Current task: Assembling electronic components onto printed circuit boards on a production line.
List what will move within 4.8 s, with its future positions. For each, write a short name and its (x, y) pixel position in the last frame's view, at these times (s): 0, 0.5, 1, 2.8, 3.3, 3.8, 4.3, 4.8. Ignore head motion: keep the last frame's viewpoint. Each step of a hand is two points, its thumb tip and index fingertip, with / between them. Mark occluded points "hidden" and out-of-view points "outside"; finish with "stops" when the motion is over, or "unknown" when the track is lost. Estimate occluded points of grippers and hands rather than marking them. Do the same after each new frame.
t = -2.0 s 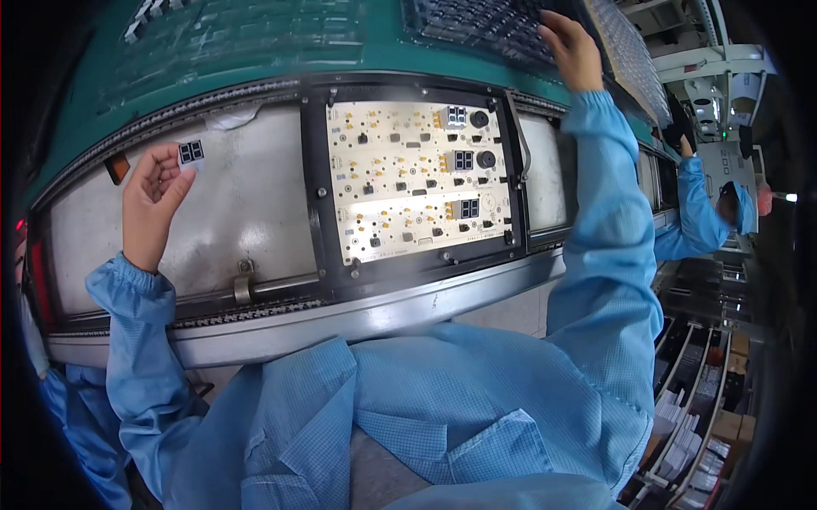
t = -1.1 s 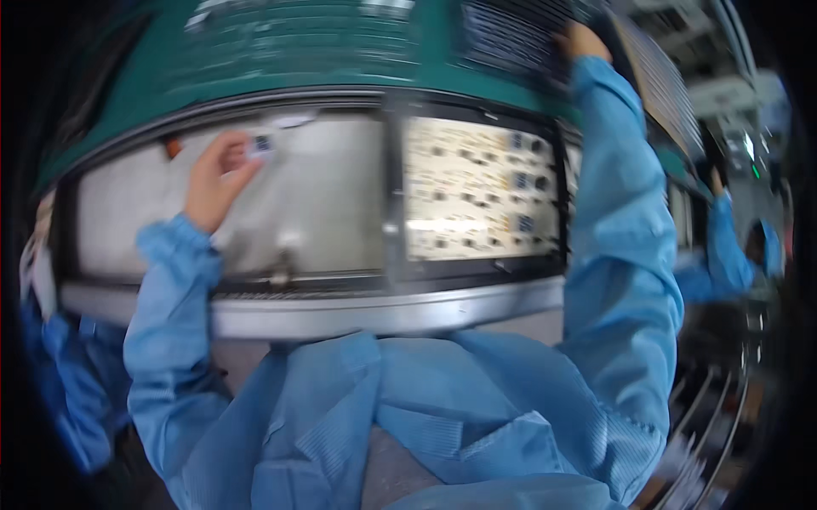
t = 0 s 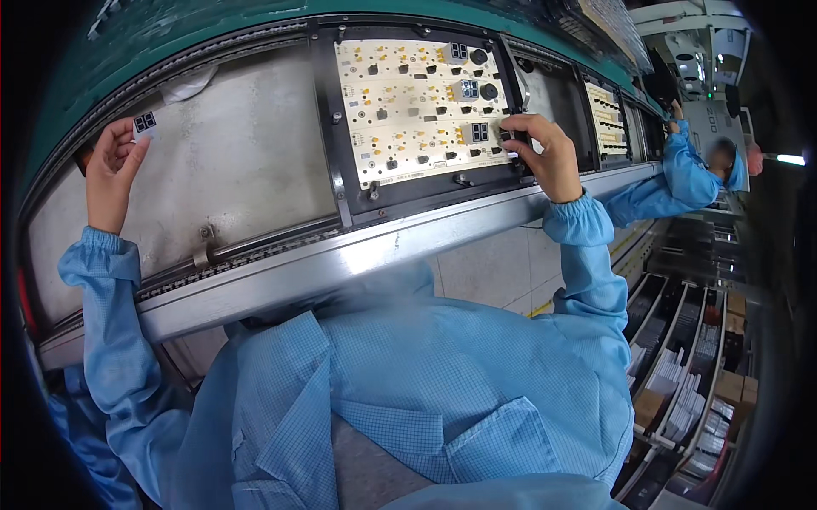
black carrier with cream circuit board panel: (424, 110) (424, 110) (424, 110) (586, 112) (627, 135) (628, 124) stops
black carrier with cream circuit board panel: hidden hidden hidden hidden hidden (37, 314) (252, 177) (252, 177)
white two-digit LED display: (144, 124) (140, 126) (139, 130) hidden (61, 353) (67, 337) (136, 180) (164, 128)
right hand: (510, 144)/(508, 124) (513, 138)/(514, 119) (514, 134)/(521, 122) (554, 119)/(575, 94) (606, 107)/(622, 97) outside outside (451, 54)/(448, 33)

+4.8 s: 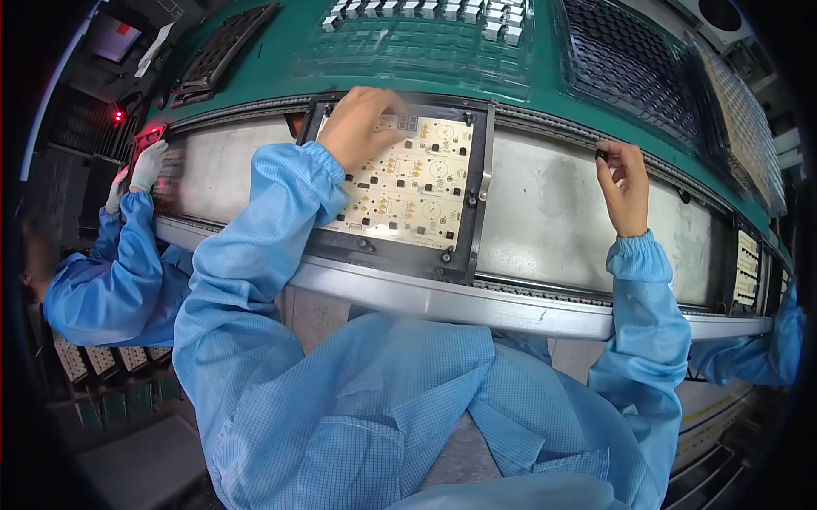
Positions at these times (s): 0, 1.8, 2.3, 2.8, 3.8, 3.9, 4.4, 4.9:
white two-digit LED display: (405, 125) (465, 130) stops
white two-digit LED display: hidden hidden hidden hidden (458, 163) (458, 161) (480, 141) (443, 138)
round black buzzer: (601, 154) (590, 147) (483, 130) (466, 137) (490, 125) stops
left hand: (403, 133)/(401, 110) (360, 15)/(362, 9) (337, 34)/(343, 20) unknown
right hand: (602, 159)/(602, 143) (597, 174)/(598, 152) (512, 151)/(504, 132) (503, 153)/(498, 136) (606, 118)/(608, 110) (607, 132)/(609, 126) (555, 194)/(555, 194) (648, 85)/(651, 73)

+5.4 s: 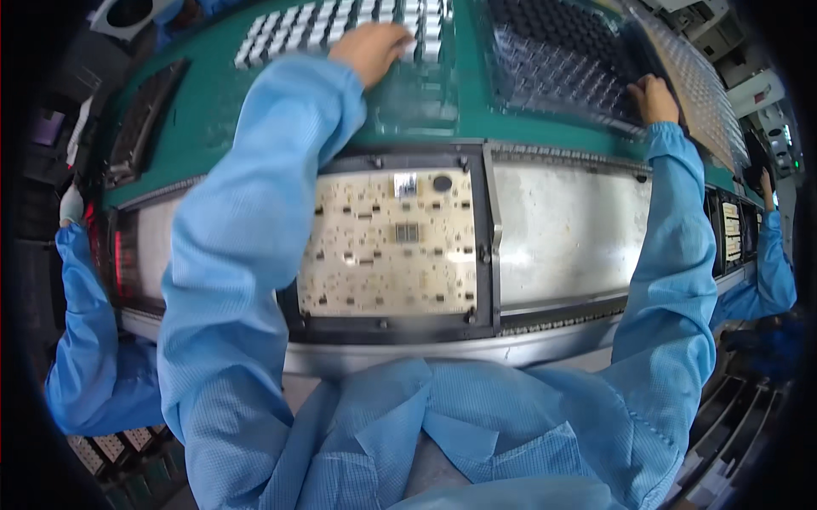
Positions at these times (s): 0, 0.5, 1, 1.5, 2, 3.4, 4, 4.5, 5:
white two-digit LED display: hidden hidden (419, 277) (423, 276) (428, 265) (435, 254) stops
round black buzzer: hidden hidden hidden hidden hidden (591, 89) (507, 266) (504, 251) (510, 252)
left hand: (399, 45)/(402, 33) (421, 46)/(427, 31) (421, 275)/(426, 256) (426, 276)/(430, 257) (429, 264)/(433, 246) (396, 158)/(402, 145) (370, 27)/(381, 18) (296, 64)/(309, 44) (212, 137)/(240, 125)
right hand: (630, 83)/(639, 82) (486, 223)/(472, 201) (489, 223)/(480, 200) (485, 215)/(485, 194) (477, 206)/(474, 184) (583, 92)/(584, 82) (506, 281)/(503, 253) (508, 265)/(502, 238) (518, 268)/(513, 241)

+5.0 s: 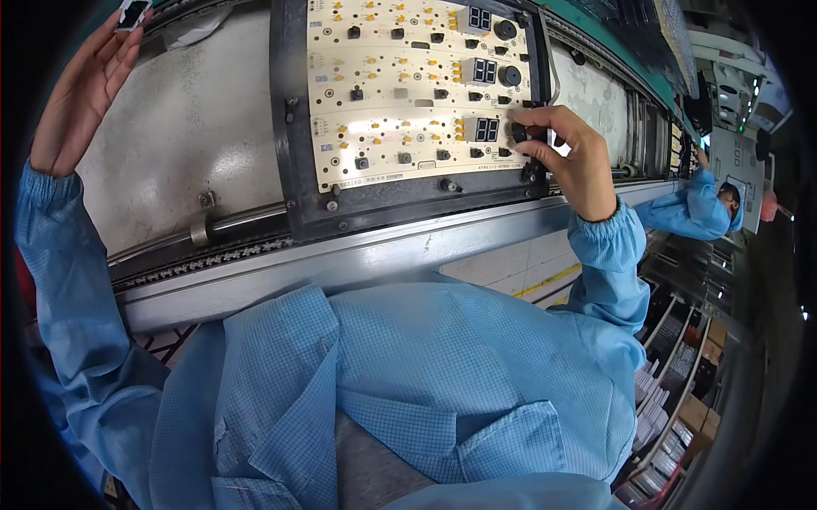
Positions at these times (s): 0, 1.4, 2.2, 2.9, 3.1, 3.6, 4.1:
white two-digit LED display: (133, 14) (129, 54) (91, 80) hidden hidden hidden hidden
left hand: (90, 47)/(130, 17) (99, 72)/(129, 41) (78, 101)/(101, 63) unknown
right hand: (525, 149)/(522, 119) (440, 38)/outside unknown

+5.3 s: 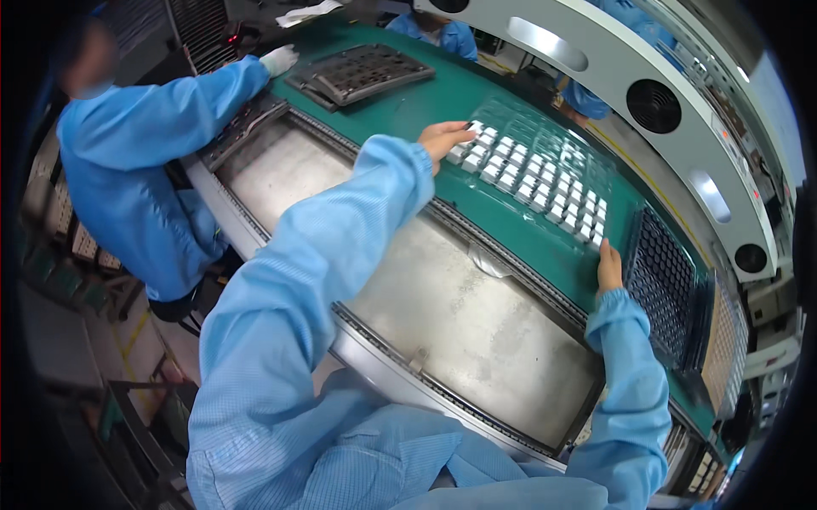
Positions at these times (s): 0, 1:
clear plastic tray of white displays: (539, 168) (353, 376)
left hand: (476, 136)/(467, 125) (335, 437)/(338, 424)
right hand: (604, 237)/(602, 243) (354, 435)/(362, 404)

